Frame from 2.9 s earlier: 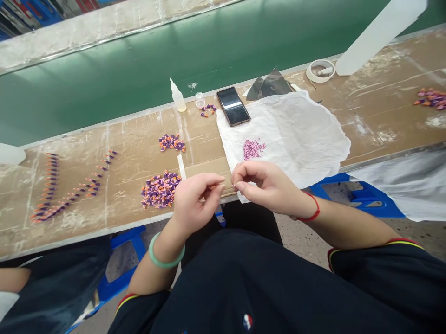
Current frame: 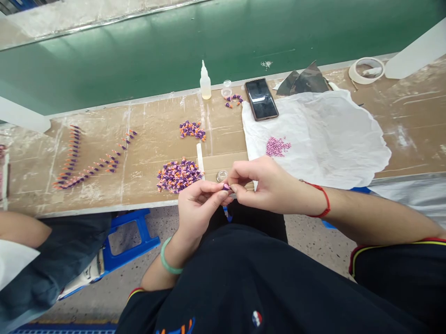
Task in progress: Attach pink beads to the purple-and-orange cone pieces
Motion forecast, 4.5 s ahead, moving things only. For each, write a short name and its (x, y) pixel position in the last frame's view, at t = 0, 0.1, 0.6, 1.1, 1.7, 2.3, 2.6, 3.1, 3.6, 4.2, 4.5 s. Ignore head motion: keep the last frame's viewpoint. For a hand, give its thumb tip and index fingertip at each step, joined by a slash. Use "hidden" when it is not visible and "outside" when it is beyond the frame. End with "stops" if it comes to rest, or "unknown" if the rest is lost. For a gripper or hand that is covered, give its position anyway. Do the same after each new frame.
purple-and-orange cone piece: (226, 187) (225, 185) (181, 172) hidden hidden hidden hidden hidden hidden hidden hidden
purple-and-orange cone piece: hidden hidden hidden (180, 133) (204, 156) (218, 177) (225, 187) hidden hidden hidden (237, 193)
small pink bead: hidden hidden hidden hidden hidden hidden hidden (265, 178) (261, 182) (259, 183) (251, 178)
left hand: (231, 191)/(222, 189) (230, 190)/(221, 187) (188, 170)/(187, 166) (182, 139)/(181, 137) (207, 158)/(202, 155) (220, 176)/(215, 178) (226, 181)/(222, 189) (262, 180)/(262, 187) (259, 184)/(257, 192) (259, 185)/(253, 191) (242, 183)/(237, 188)
right hand: (231, 189)/(239, 194) (231, 187)/(239, 192) (261, 153)/(261, 160) (277, 150)/(274, 156) (283, 160)/(276, 163) (272, 161)/(269, 163) (269, 160)/(267, 165) (270, 175)/(272, 182) (267, 179)/(265, 189) (264, 183)/(267, 188) (255, 178)/(258, 183)

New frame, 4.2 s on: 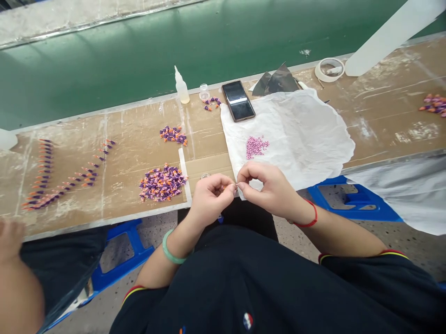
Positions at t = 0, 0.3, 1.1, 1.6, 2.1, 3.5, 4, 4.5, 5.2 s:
purple-and-orange cone piece: hidden (216, 197) (200, 206) (190, 198) (195, 204) (204, 209) (180, 184) hidden hidden
small pink bead: (236, 185) (228, 181) (208, 189) (195, 194) (200, 203) (208, 208) hidden hidden hidden
left hand: (235, 187)/(232, 193) (219, 187)/(215, 192) (204, 202)/(201, 204) (191, 203)/(189, 199) (196, 211)/(192, 205) (207, 211)/(203, 209) (180, 186)/(183, 190) (160, 142)/(163, 134) (162, 144)/(159, 143)
right hand: (241, 184)/(244, 189) (232, 180)/(235, 185) (210, 176)/(214, 177) (195, 195)/(206, 196) (206, 201)/(208, 206) (215, 206)/(214, 213) (244, 175)/(237, 177) (260, 167)/(257, 170) (279, 162)/(275, 164)

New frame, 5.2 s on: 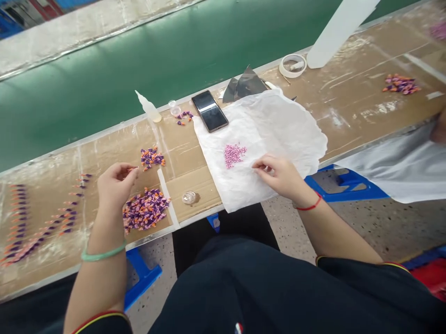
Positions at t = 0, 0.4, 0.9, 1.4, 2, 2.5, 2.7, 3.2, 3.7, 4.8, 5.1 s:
purple-and-orange cone piece: (138, 169) (150, 189) (177, 209) (176, 213) (177, 214) (179, 217) (192, 217) (220, 227) (216, 224) (208, 227) (206, 228)
small pink bead: hidden hidden hidden hidden hidden hidden (231, 170) (217, 200) (216, 215) (210, 215) (208, 217)
left hand: (137, 172)/(134, 170) (150, 189)/(147, 187) (175, 212)/(176, 212) (173, 214)/(173, 212) (176, 214)/(176, 214) (178, 216)/(178, 216) (194, 216)/(194, 220) (219, 226)/(221, 201) (217, 224)/(219, 217) (209, 216)/(207, 224) (210, 220)/(205, 224)
right hand: (257, 169)/(254, 171) (244, 162)/(245, 164) (243, 162)/(242, 166) (241, 166)/(242, 169) (237, 166)/(235, 171) (235, 167)/(234, 170) (232, 169)/(234, 174) (219, 197)/(222, 205) (221, 210)/(219, 222) (215, 213)/(218, 220) (213, 213)/(217, 223)

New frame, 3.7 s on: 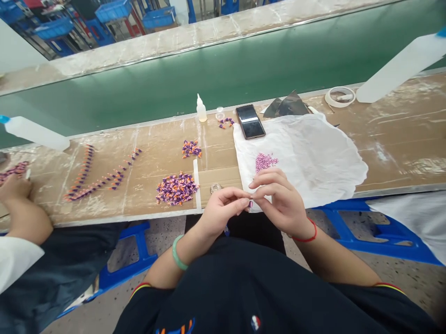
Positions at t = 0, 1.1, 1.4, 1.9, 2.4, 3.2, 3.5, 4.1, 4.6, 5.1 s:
purple-and-orange cone piece: (249, 204) (240, 207) (238, 207) hidden hidden (214, 205) (214, 204) (205, 201) (211, 206) (212, 205)
small pink bead: (251, 197) (241, 200) (241, 200) (242, 201) (237, 200) hidden hidden (209, 200) (215, 206) (216, 206)
left hand: (253, 201)/(250, 202) (240, 200)/(236, 207) (245, 199)/(235, 206) (234, 200)/(233, 209) (233, 199)/(233, 209) (215, 205)/(215, 206) (214, 205)/(215, 206) (206, 206)/(203, 203) (213, 210)/(209, 207) (214, 210)/(210, 208)
right hand: (255, 196)/(254, 202) (245, 199)/(248, 206) (245, 198)/(247, 206) (245, 200)/(245, 205) (239, 201)/(242, 206) (220, 184)/(224, 187) (218, 185)/(223, 187) (211, 202)/(216, 203) (218, 205)/(221, 210) (220, 204)/(225, 210)

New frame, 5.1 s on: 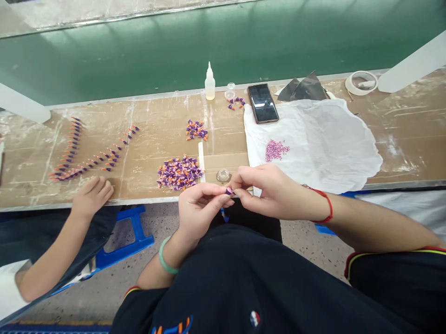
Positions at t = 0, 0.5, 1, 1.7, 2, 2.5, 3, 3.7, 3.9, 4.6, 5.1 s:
purple-and-orange cone piece: (229, 191) (227, 188) (183, 162) hidden hidden hidden hidden hidden hidden hidden hidden
purple-and-orange cone piece: hidden hidden hidden (188, 136) (212, 164) (222, 191) hidden hidden hidden hidden hidden
small pink bead: hidden hidden hidden hidden hidden hidden (272, 160) (267, 184) (270, 184) (269, 195) (253, 182)
left hand: (234, 196)/(226, 194) (237, 194)/(228, 188) (186, 161)/(187, 159) (188, 135)/(188, 137) (213, 163)/(207, 164) (223, 185)/(217, 191) (236, 182)/(229, 188) (265, 183)/(262, 191) (263, 184)/(261, 193) (263, 195)/(265, 202) (243, 186)/(243, 194)
right hand: (237, 190)/(244, 197) (247, 181)/(248, 185) (266, 159)/(267, 165) (300, 153)/(297, 155) (281, 163)/(277, 166) (270, 160)/(269, 164) (275, 160)/(276, 165) (274, 181)/(269, 189) (275, 185)/(276, 190) (274, 195)/(278, 203) (259, 178)/(264, 188)

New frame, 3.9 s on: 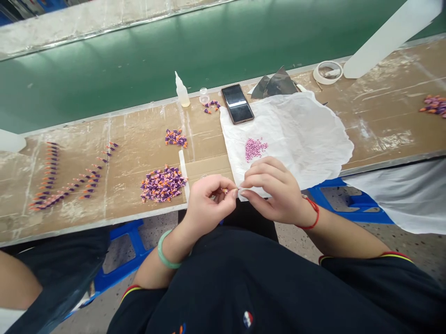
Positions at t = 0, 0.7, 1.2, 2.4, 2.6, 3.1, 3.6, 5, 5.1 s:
purple-and-orange cone piece: hidden hidden hidden (185, 201) (179, 201) (187, 206) (192, 207) hidden hidden
small pink bead: (238, 190) (240, 201) (224, 190) (194, 192) (190, 192) (192, 204) (196, 206) hidden hidden
left hand: (235, 190)/(234, 199) (233, 202)/(237, 208) (213, 195)/(216, 203) (188, 203)/(186, 203) (181, 206)/(179, 201) (189, 212)/(186, 207) (195, 213)/(191, 208) (163, 158)/(164, 155) (165, 151)/(166, 145)
right hand: (243, 190)/(244, 195) (244, 200)/(248, 208) (230, 185)/(234, 194) (203, 180)/(209, 183) (190, 193)/(198, 196) (193, 205)/(200, 209) (201, 204)/(205, 211) (247, 160)/(250, 167) (248, 158)/(251, 165)

